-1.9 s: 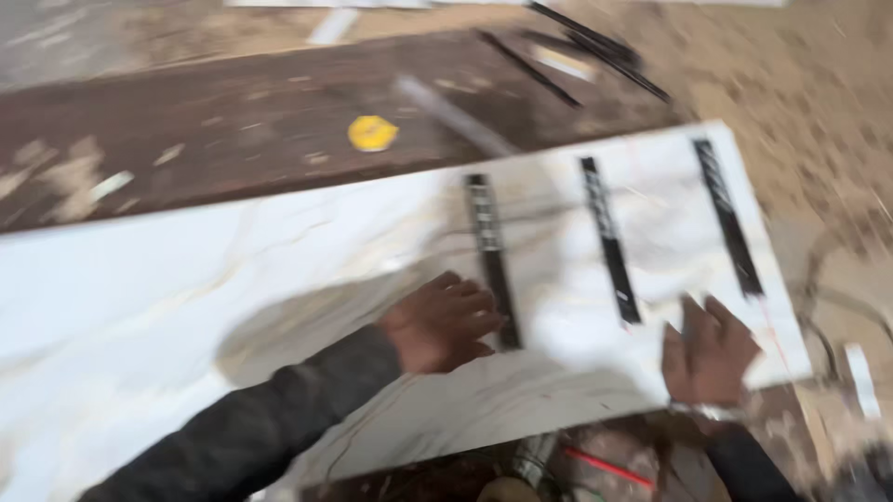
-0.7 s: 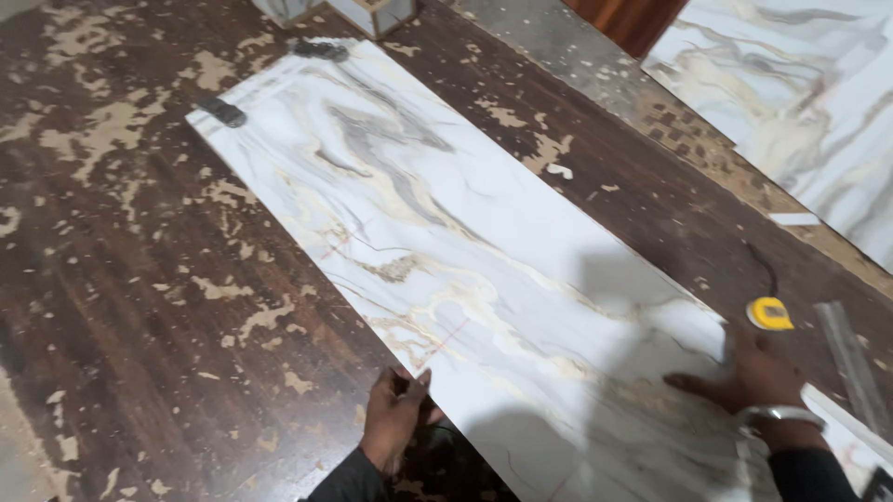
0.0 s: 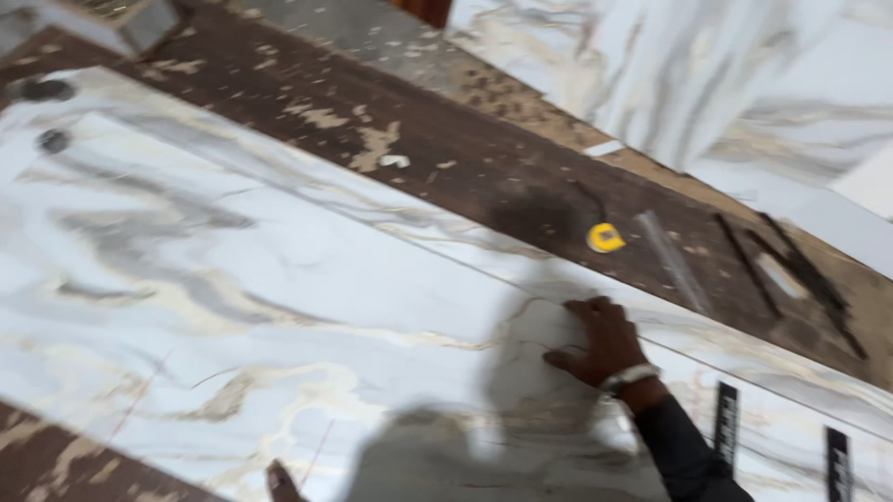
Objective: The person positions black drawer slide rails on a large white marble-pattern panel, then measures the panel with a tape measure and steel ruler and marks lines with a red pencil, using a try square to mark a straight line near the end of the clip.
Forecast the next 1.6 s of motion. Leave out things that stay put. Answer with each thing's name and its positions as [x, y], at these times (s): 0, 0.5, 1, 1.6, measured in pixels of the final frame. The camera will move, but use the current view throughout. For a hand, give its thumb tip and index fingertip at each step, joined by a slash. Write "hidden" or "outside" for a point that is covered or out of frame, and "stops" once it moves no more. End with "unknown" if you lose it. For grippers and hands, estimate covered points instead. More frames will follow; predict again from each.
white marble-pattern panel with black drawer rails: [419, 383] [411, 378] [411, 402] [410, 410]
right hand: [548, 355]/[570, 304] [536, 331]/[562, 310] [524, 367]/[568, 336] [519, 336]/[558, 338]

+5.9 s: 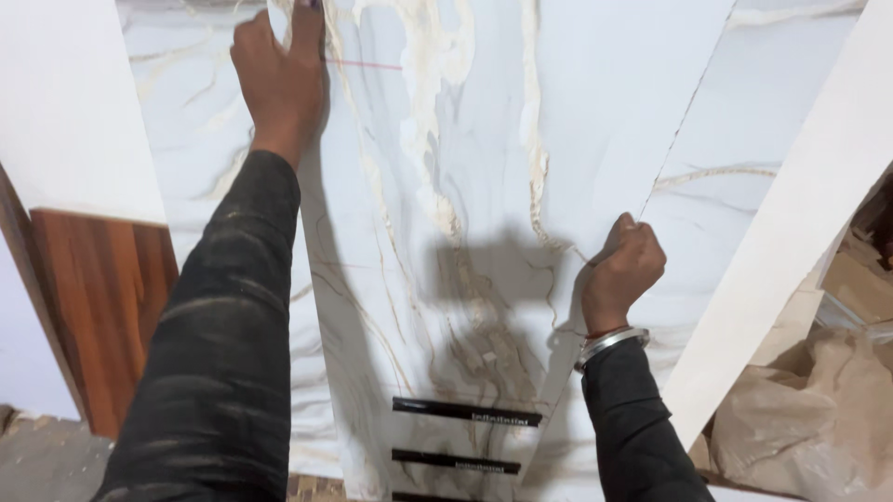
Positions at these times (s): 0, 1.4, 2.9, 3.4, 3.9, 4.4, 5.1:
white marble-pattern panel with black drawer rails: [481, 139] [481, 183] hidden hidden hidden hidden hidden
right hand: [633, 220]/[619, 251] [597, 181]/[602, 218] outside outside outside outside outside

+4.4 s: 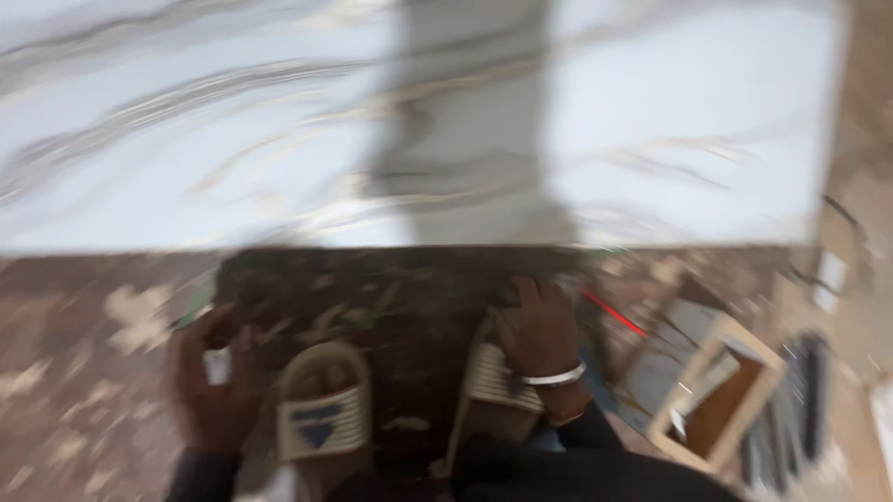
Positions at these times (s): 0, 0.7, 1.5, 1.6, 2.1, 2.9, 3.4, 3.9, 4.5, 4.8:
red pencil: [614, 312] [614, 312] [545, 322] [536, 323] [489, 275] [407, 229] [413, 243] [418, 231] [432, 250] [429, 274]
white utility knife: [709, 382] [709, 382] [709, 382] [709, 382] [638, 346] [490, 269] [472, 297] [530, 256] [507, 250] [646, 163]
left hand: [244, 331]/[230, 309] [300, 308]/[326, 285] [528, 346]/[583, 312] [539, 341]/[575, 318] [516, 300]/[530, 267] [448, 262]/[449, 256] [451, 281]/[456, 269] [419, 251]/[447, 213] [425, 264]/[449, 208] [426, 283]/[454, 236]
right hand: [489, 315]/[511, 281] [572, 403]/[615, 383] [569, 347]/[579, 337] [645, 360]/[652, 352] [706, 376]/[714, 382] [518, 272]/[506, 265] [502, 318]/[469, 306] [540, 283]/[529, 267] [540, 277]/[531, 245] [611, 196]/[605, 176]

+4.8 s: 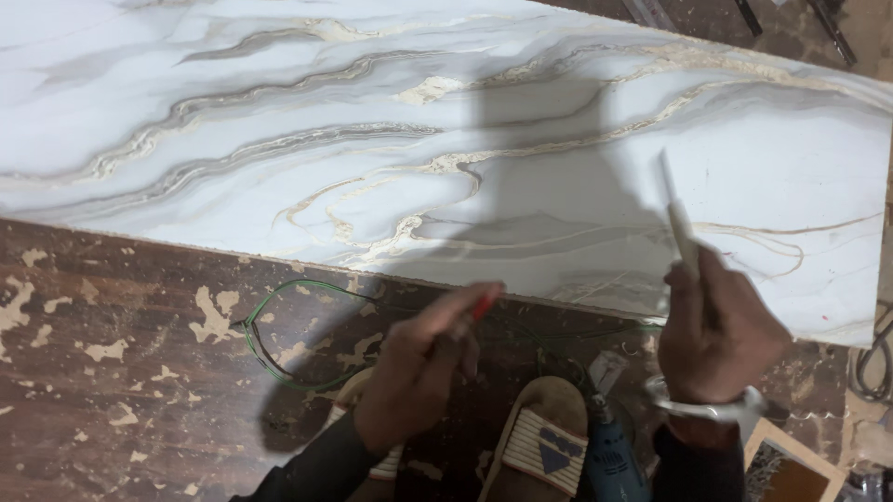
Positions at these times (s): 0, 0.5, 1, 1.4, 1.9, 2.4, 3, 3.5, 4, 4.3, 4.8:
red pencil: [467, 318] [465, 304] [477, 308] [471, 304] [469, 302] [473, 306] [477, 302] [472, 304] [476, 313] stops
white utility knife: [684, 240] [531, 321] [542, 308] [531, 311] [535, 306] [534, 313] [525, 316] [531, 318] [552, 318] [534, 320] [528, 325]
left hand: [464, 314]/[495, 278] [456, 307]/[487, 264] [462, 313]/[497, 272] [457, 306]/[483, 268] [457, 302]/[484, 263] [455, 302]/[487, 263] [466, 304]/[489, 267] [471, 306]/[485, 266] [467, 312]/[487, 272] [477, 314]/[498, 276] [471, 316]/[499, 283]
right hand: [644, 260]/[639, 242] [550, 328]/[555, 302] [579, 312]/[579, 293] [563, 333]/[561, 310] [567, 322]/[565, 303] [566, 329]/[562, 309] [547, 343]/[549, 316] [554, 333]/[548, 308] [581, 315]/[577, 304] [553, 337]/[557, 315] [555, 345]/[555, 331]

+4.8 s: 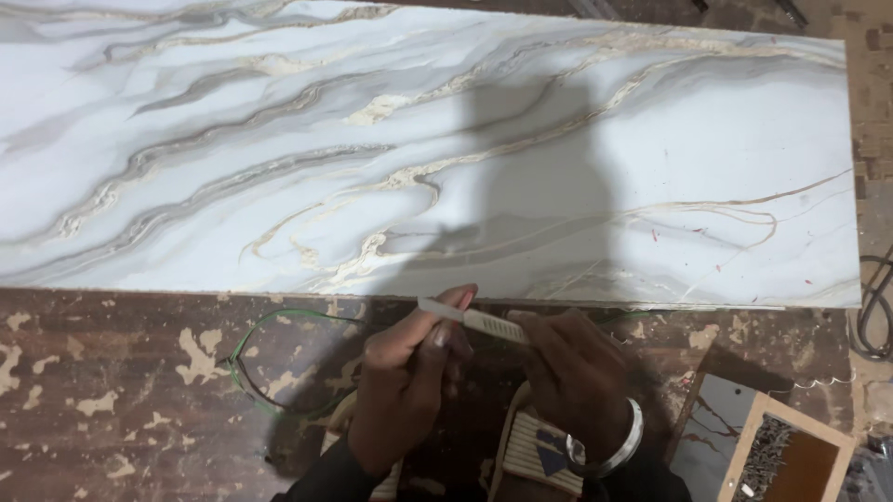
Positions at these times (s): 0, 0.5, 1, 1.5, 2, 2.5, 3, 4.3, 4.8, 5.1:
red pencil: [451, 328] [447, 324] [433, 336] [437, 334] [441, 336] [439, 350] [408, 353] [410, 361] [417, 367] [419, 369]
white utility knife: [502, 329] [522, 312] [675, 244] [632, 251] [494, 344] [473, 319] [438, 316] [431, 314] [440, 318] [437, 319]
left hand: [441, 328]/[466, 291] [438, 322]/[459, 285] [433, 329]/[457, 296] [431, 325]/[458, 297] [465, 331]/[472, 314] [469, 341]/[463, 313] [430, 313]/[439, 304] [416, 308]/[428, 306] stops
right hand: [536, 345]/[534, 331] [543, 327]/[544, 308] [631, 278]/[617, 284] [620, 280]/[619, 271] [503, 352]/[485, 332] [499, 353]/[478, 335] [520, 361]/[506, 334] [512, 352]/[504, 337] [518, 355]/[508, 340] [518, 355]/[508, 344]

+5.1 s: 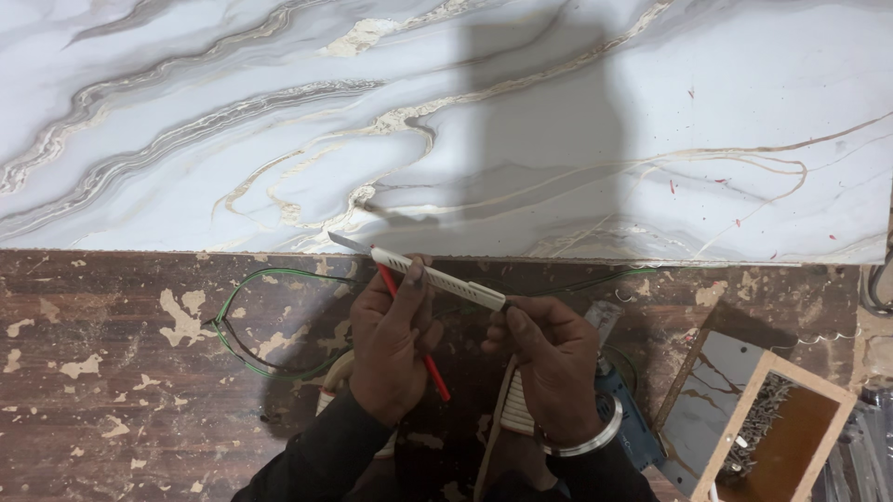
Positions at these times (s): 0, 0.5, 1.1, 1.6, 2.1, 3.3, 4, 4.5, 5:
red pencil: [414, 330] [419, 333] [435, 315] [441, 292] hidden [440, 294] [446, 303] [450, 295] [448, 304]
white utility knife: [434, 278] [436, 283] [471, 296] [521, 292] [502, 301] [613, 230] hidden hidden [485, 296]
left hand: [417, 269]/[427, 266] [417, 274]/[432, 271] [464, 296]/[477, 284] [440, 286]/[465, 255] [448, 293]/[469, 252] [438, 295]/[463, 257] [445, 303]/[464, 264] stops
right hand: [520, 315]/[509, 303] [512, 327]/[510, 317] [520, 306]/[487, 281] [534, 312]/[530, 278] [505, 313]/[503, 273] [579, 241]/[573, 239] [582, 237]/[586, 214] [541, 268]/[540, 261] [495, 301]/[495, 275]

